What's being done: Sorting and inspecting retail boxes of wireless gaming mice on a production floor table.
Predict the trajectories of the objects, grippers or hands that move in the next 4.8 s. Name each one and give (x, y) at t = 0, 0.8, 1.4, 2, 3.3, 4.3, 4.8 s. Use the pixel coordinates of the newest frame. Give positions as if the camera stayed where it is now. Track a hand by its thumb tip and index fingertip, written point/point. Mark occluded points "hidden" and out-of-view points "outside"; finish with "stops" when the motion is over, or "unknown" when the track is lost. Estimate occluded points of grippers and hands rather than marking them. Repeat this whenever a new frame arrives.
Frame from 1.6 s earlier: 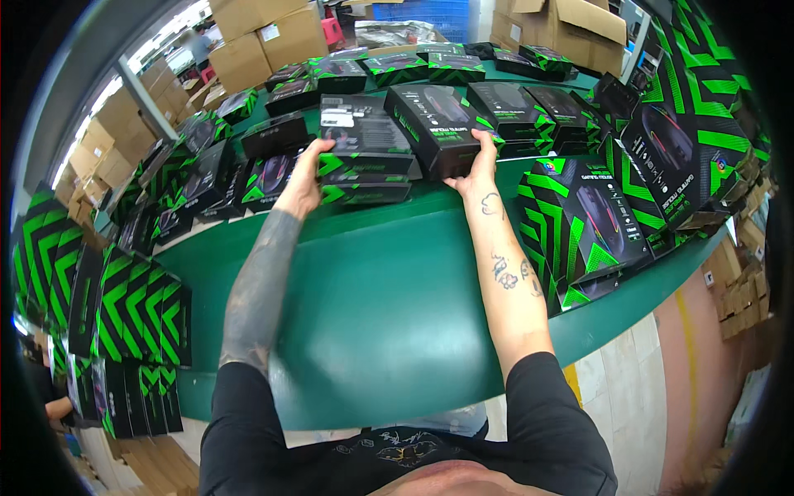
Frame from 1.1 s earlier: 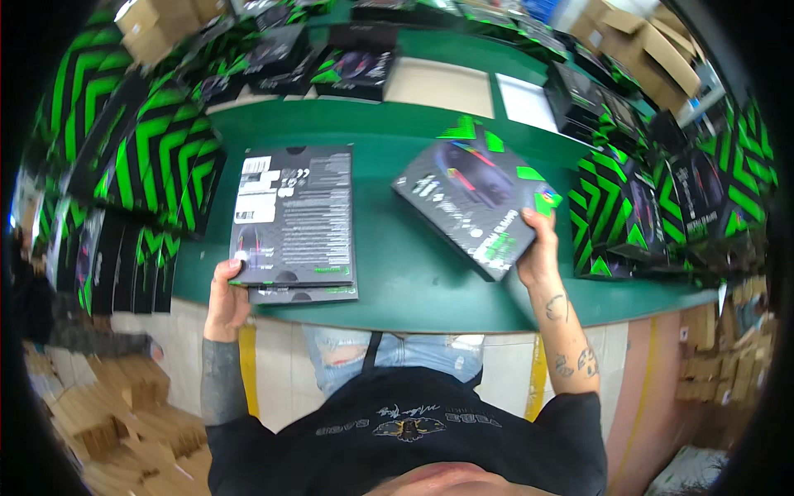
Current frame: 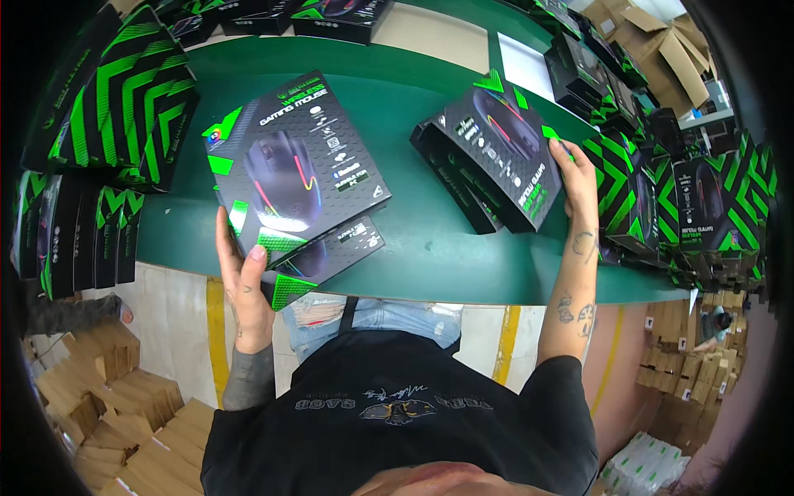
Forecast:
black and green gaming mouse box: (325, 258) (336, 260) (336, 260) (336, 260) (323, 195) (329, 202) outside
black and green gaming mouse box: (295, 161) (315, 166) (310, 174) (333, 174) (265, 20) stops
black and green gaming mouse box: (499, 149) (452, 196) (455, 206) (472, 202) (437, 48) stops
black and green gaming mouse box: (459, 186) hidden hidden hidden (431, 204) (444, 207) (441, 10)
left hand: (260, 246)/(224, 205) (307, 244)/(279, 145) (209, 214)/(217, 206) (291, 267)/(269, 197) (234, 264)/(220, 193) (305, 285)/(290, 213) (286, 51)/outside
right hand: (550, 142)/(548, 140) (493, 151)/(513, 128) (568, 166)/(560, 147) (494, 211)/(525, 144) (545, 158)/(528, 144) (473, 267)/(485, 190) (485, 103)/(513, 73)

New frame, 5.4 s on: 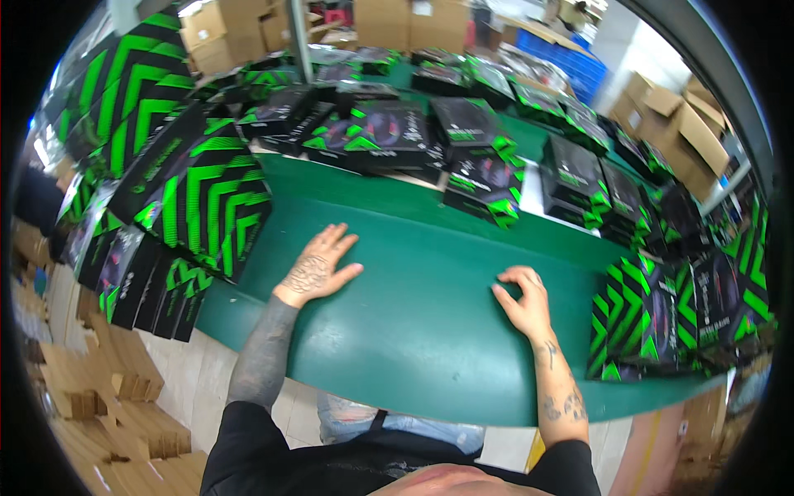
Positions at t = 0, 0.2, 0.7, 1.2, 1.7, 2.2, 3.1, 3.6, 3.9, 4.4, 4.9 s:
black and green gaming mouse box: (484, 187) (484, 187) (484, 187) (484, 187) (484, 187) (484, 187) (484, 187) (484, 187) (484, 187) (484, 187) (421, 151)
right hand: (496, 289)/(503, 279) (498, 291)/(504, 282) (506, 284)/(510, 275) (507, 285)/(512, 276) (509, 282)/(512, 274) (514, 286)/(518, 277) (518, 287)/(523, 277) (522, 287)/(526, 278) (525, 293)/(528, 285) (478, 231)/(505, 196) (440, 183)/(436, 158)

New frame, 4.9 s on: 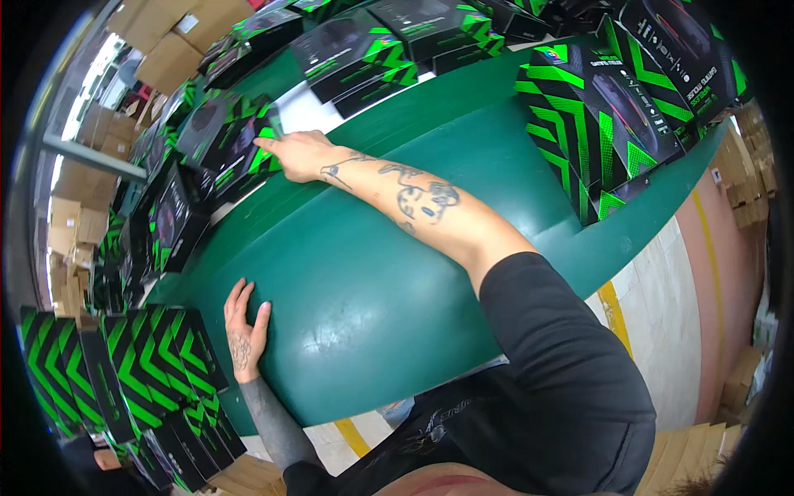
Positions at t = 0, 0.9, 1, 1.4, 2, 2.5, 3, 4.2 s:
black and green gaming mouse box: (244, 151) (226, 175) stops
black and green gaming mouse box: (347, 50) (321, 60) (349, 54) (289, 140) (274, 354) (272, 359) (283, 348) (171, 202)
black and green gaming mouse box: (366, 87) (341, 99) (371, 95) (341, 203) (340, 394) stops
black and green gaming mouse box: (432, 19) (397, 26) (428, 26) (391, 49) (373, 291) (395, 271) hidden (277, 111)
black and green gaming mouse box: (449, 52) (414, 65) (444, 61) (442, 103) hidden hidden hidden (387, 280)
left hand: (264, 305)/(251, 285) (275, 78)/(284, 86) (304, 56)/(319, 67) (226, 176)/(266, 148) (307, 412)/(244, 363) (312, 407)/(242, 363) (443, 369)/(429, 330) (294, 377)/(231, 339)
right hand: (284, 158)/(263, 142) (443, 20)/(435, 39) (472, 21)/(465, 24) (474, 42)/(468, 39) (415, 249)/(409, 176) (451, 138)/(413, 132) (475, 150)/(418, 133) (440, 214)/(437, 177)

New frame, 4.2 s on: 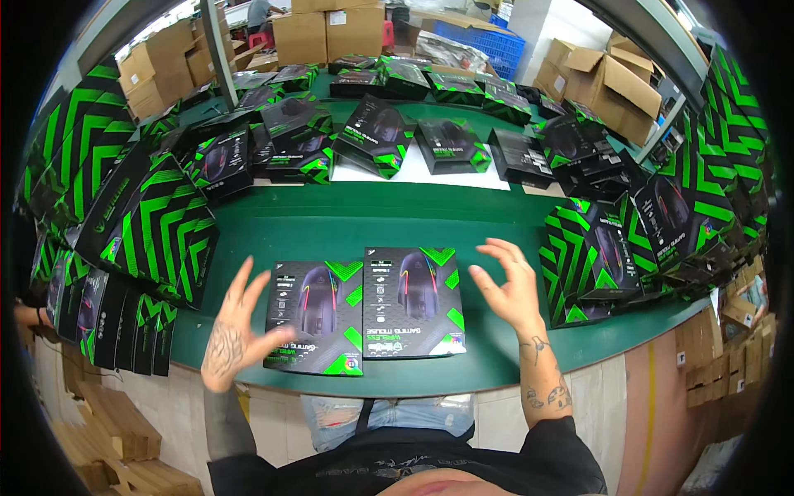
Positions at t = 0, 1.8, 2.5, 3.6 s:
black and green gaming mouse box: (315, 316) (326, 312) (327, 138) (327, 138)
black and green gaming mouse box: (413, 301) (421, 307) (400, 122) (400, 122)
left hand: (292, 337)/(264, 272) (306, 369)/(259, 306) (310, 250)/(289, 215) (267, 270)/(262, 245)
right hand: (475, 272)/(484, 249) (447, 368)/(445, 304) (425, 260)/(429, 240) (394, 291)/(396, 278)

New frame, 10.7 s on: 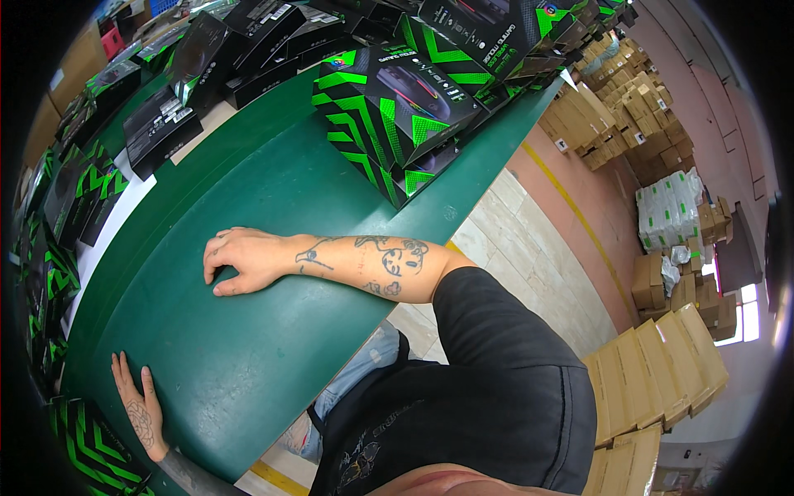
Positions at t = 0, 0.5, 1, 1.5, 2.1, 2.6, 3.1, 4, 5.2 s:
black and green gaming mouse box: (163, 130) (163, 130) (163, 130) (163, 130) (163, 130) (163, 130) (142, 125) (93, 193) hidden
black and green gaming mouse box: (201, 60) (201, 60) (201, 60) (150, 77) (144, 85) (119, 129) (143, 105) (111, 160) (172, 404)
black and green gaming mouse box: (264, 35) (264, 35) (264, 35) (264, 35) (264, 35) (181, 55) (204, 58) (177, 98) (178, 212)
black and green gaming mouse box: (264, 82) (264, 82) (264, 82) (264, 82) (264, 82) (264, 82) (237, 101) (229, 147) (280, 263)
right hand: (222, 295)/(216, 283) (222, 302)/(215, 288) (193, 206)/(193, 173) (183, 47)/(204, 34) (187, 36)/(192, 46) (222, 43)/(243, 25) (260, 54)/(283, 56) (239, 60)/(226, 79) (329, 164)/(316, 134)

